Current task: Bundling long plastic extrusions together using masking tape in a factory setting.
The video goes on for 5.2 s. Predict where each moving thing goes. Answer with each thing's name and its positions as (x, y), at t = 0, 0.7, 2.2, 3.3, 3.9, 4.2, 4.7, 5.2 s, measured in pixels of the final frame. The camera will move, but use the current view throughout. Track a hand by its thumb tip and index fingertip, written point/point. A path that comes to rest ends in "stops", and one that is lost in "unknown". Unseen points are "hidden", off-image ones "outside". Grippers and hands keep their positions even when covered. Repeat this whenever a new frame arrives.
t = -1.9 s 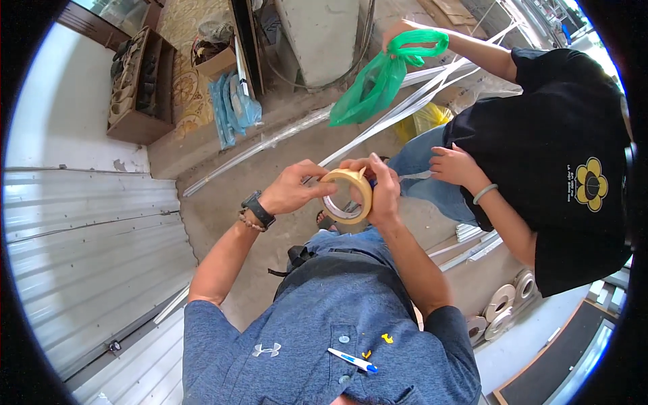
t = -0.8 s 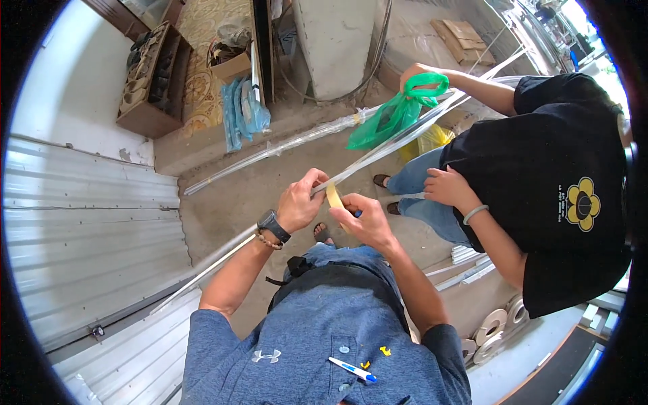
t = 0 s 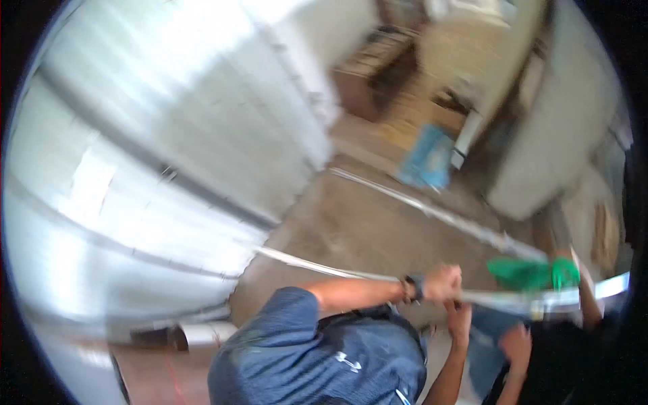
roll of masking tape: (447, 279) (445, 270) (443, 293) hidden (453, 283) (452, 288) (449, 296) (455, 288)
bundle of long white plastic strips: (476, 298) (459, 287) (456, 287) (466, 288) (466, 288) (467, 287) (497, 288) (473, 282)
blue marker pen: hidden hidden hidden (443, 274) (449, 282) (450, 281) (450, 283) (475, 311)
left hand: (459, 288)/(452, 285) (441, 283)/(443, 276) (441, 278)/(442, 275) (449, 269)/(445, 286) (448, 293)/(445, 286) (447, 293)/(447, 285) (448, 292)/(445, 288) (455, 272)/(451, 272)
right hand: (447, 295)/(450, 290) (473, 286)/(476, 283) (462, 313)/(465, 309) (446, 297)/(451, 290) (487, 261)/(484, 261) (483, 264)/(479, 266) (466, 276)/(465, 276) (502, 293)/(491, 295)

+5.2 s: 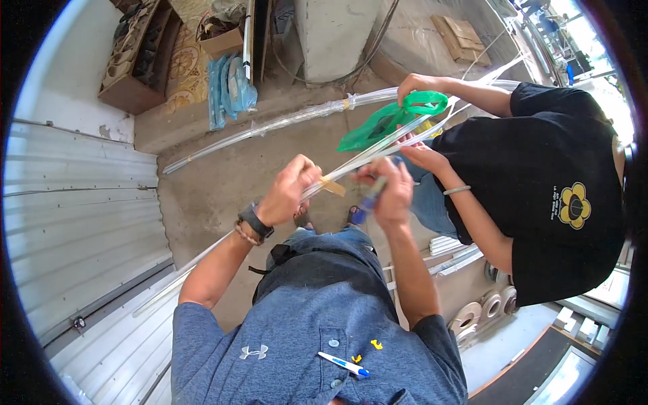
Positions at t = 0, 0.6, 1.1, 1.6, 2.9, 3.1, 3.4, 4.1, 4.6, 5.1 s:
roll of masking tape: (332, 188) (333, 207) (342, 215) (297, 177) (317, 220) (317, 220) (316, 213) (326, 194) (334, 181) (296, 157)
bundle of long white plastic strips: (345, 169) (338, 188) (325, 178) (314, 189) (332, 182) (330, 185) (329, 175) (363, 183) (339, 156) (317, 141)
blue marker pen: (372, 194) (363, 164) (362, 229) (343, 189) (405, 145) (414, 150) (380, 125) (363, 201) (369, 181) (336, 161)
green plastic bag: (388, 122) (388, 122) (388, 122) (388, 122) (388, 122) (388, 122) (388, 122) (391, 113) (395, 94) (323, 68)
left hand: (317, 175)/(316, 176) (321, 198)/(316, 206) (303, 181)/(304, 196) (303, 210)/(293, 208) (306, 200)/(297, 209) (304, 202)/(296, 210) (303, 191)/(296, 197) (366, 174)/(346, 165) (344, 166)/(345, 166) (309, 131)/(303, 132)
right hand: (385, 159)/(375, 168) (316, 205)/(324, 197) (348, 229)/(345, 211) (327, 191)/(330, 181) (402, 105)/(421, 111) (409, 117)/(427, 119) (373, 130)/(379, 129) (347, 204)/(354, 202) (359, 175)/(364, 162) (324, 150)/(321, 150)

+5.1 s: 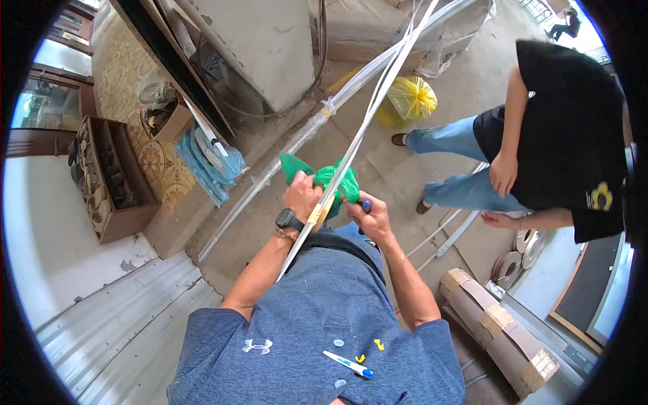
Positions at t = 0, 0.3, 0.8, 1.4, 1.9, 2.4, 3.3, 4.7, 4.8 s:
roll of masking tape: (323, 214) (326, 202) (320, 194) (383, 140) (428, 115) (414, 118) (417, 121) (419, 142) (416, 136)
bundle of long white plastic strips: (332, 186) (329, 177) (334, 163) (391, 112) (433, 85) (424, 84) (426, 95) (424, 111) (422, 106)
blue marker pen: (366, 207) (371, 201) (346, 128) (418, 121) (451, 87) (454, 75) (485, 119) (460, 122) (465, 118)
green plastic bag: (327, 180) (326, 169) (337, 145) (443, 53) (506, 28) (481, 37) (503, 45) (490, 67) (484, 70)
left hand: (319, 183)/(313, 184) (304, 166)/(307, 172) (332, 159)/(344, 150) (386, 116)/(377, 109) (420, 87)/(432, 86) (409, 89)/(405, 88) (412, 88)/(411, 99) (412, 113)/(411, 117) (405, 104)/(404, 110)
right hand: (349, 203)/(345, 203) (354, 192)/(350, 187) (338, 141)/(343, 136) (407, 125)/(403, 115) (444, 82)/(439, 71) (436, 69)/(435, 63) (459, 138)/(454, 131) (433, 126)/(435, 119) (438, 125)/(439, 120)

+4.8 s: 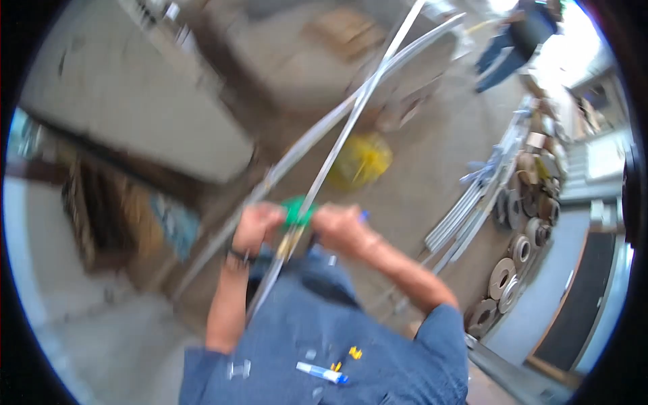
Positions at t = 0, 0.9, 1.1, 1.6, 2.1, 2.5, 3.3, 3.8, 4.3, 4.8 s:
roll of masking tape: (291, 244) (266, 229) (262, 227) (230, 245) (223, 249) (214, 230) (212, 240) (225, 238) (235, 260) (224, 239)
bundle of long white plastic strips: (303, 212) (269, 207) (263, 212) (260, 228) (258, 227) (243, 229) (247, 222) (255, 225) (251, 217) (243, 215)
blue marker pen: (358, 218) (288, 241) (273, 241) (252, 238) (230, 235) (234, 223) (263, 225) (281, 226) (263, 272) (246, 249)
green plastic bag: (298, 212) (269, 199) (275, 199) (260, 219) (258, 210) (262, 212) (264, 212) (243, 211) (260, 212) (236, 200)
left hand: (282, 214)/(282, 219) (254, 242)/(250, 238) (251, 241)/(247, 243) (249, 255)/(222, 229) (251, 259)/(220, 231) (231, 267)/(212, 249) (219, 252)/(224, 245) (230, 258)/(236, 248) (231, 257)/(228, 252) (212, 246)/(223, 252)
right hand: (323, 228)/(322, 225) (272, 243)/(272, 222) (260, 244)/(263, 239) (242, 260)/(236, 243) (216, 251)/(230, 240) (213, 233)/(226, 232) (218, 257)/(213, 247) (256, 230)/(263, 220) (249, 275)/(247, 267) (228, 260)/(222, 243)

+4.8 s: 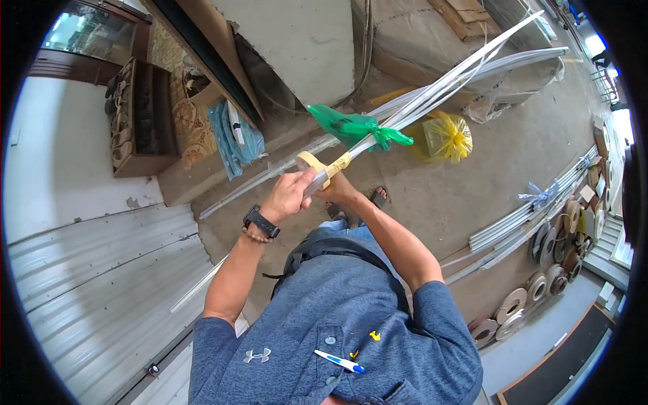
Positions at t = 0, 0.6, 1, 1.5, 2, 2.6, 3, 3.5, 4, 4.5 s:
roll of masking tape: (312, 168) (328, 167) (321, 161) (338, 206) (284, 158) (299, 149) (306, 131) (326, 198) (278, 152) (301, 142)
bundle of long white plastic strips: (359, 148) (366, 161) (367, 156) (348, 134) (355, 138) (359, 139) (368, 126) (358, 124) (358, 124) (362, 138)
blue marker pen: (365, 187) (347, 153) (336, 133) (351, 230) (368, 222) (385, 213) (407, 147) (349, 217) (352, 178) (355, 138)
green plastic bag: (357, 129) (378, 154) (373, 135) (354, 133) (366, 129) (369, 124) (365, 109) (365, 124) (373, 119) (378, 123)
left hand: (311, 172)/(317, 182) (320, 189)/(326, 175) (324, 190)/(322, 172) (300, 172)/(293, 174) (297, 167)/(299, 179) (299, 173)/(307, 161) (309, 165)/(313, 147) (303, 161)/(288, 162) (290, 158)/(293, 173) (303, 176)/(306, 156)
right hand: (310, 193)/(307, 172) (327, 199)/(320, 179) (321, 145)/(336, 145) (338, 230)/(345, 219) (282, 185)/(276, 164) (394, 165)/(386, 166) (391, 115)/(384, 130) (326, 224)/(335, 209) (285, 170)/(279, 149) (334, 143)/(337, 127)

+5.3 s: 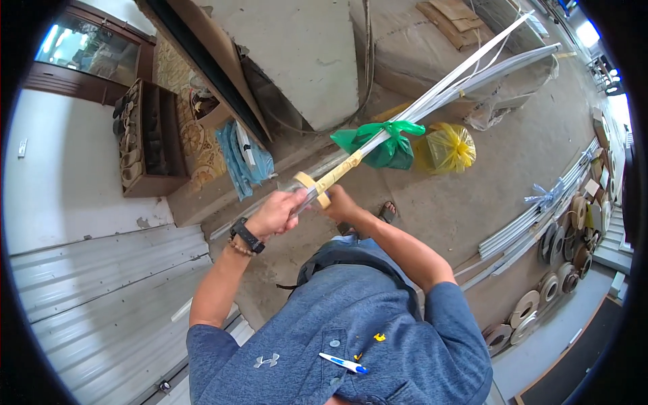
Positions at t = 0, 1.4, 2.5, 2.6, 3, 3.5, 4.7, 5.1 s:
roll of masking tape: (310, 191) (316, 218) (284, 210) (299, 224) (302, 189) hidden (414, 180) (475, 107)
bundle of long white plastic strips: (373, 144) (356, 139) (359, 159) (359, 154) (362, 142) (355, 148) (413, 171) (434, 128)
blue marker pen: hidden (334, 238) (295, 220) (317, 245) (338, 197) (307, 207) (425, 164) (485, 91)
green plastic bag: (381, 145) (356, 131) (359, 159) (362, 156) (371, 135) (375, 145) (363, 270) hidden
left hand: (303, 190)/(307, 210) (285, 186)/(288, 201) (305, 223)/(305, 215) (302, 215)/(302, 215) (305, 199)/(291, 214) (302, 200)/(292, 217) (312, 239)/(307, 216) (392, 231)/(379, 233)
right hand: (313, 205)/(308, 191) (320, 242)/(315, 229) (292, 224)/(288, 200) (312, 248)/(307, 225) (325, 210)/(318, 195) (304, 209)/(308, 207) (414, 163)/(408, 165) (477, 90)/(460, 83)

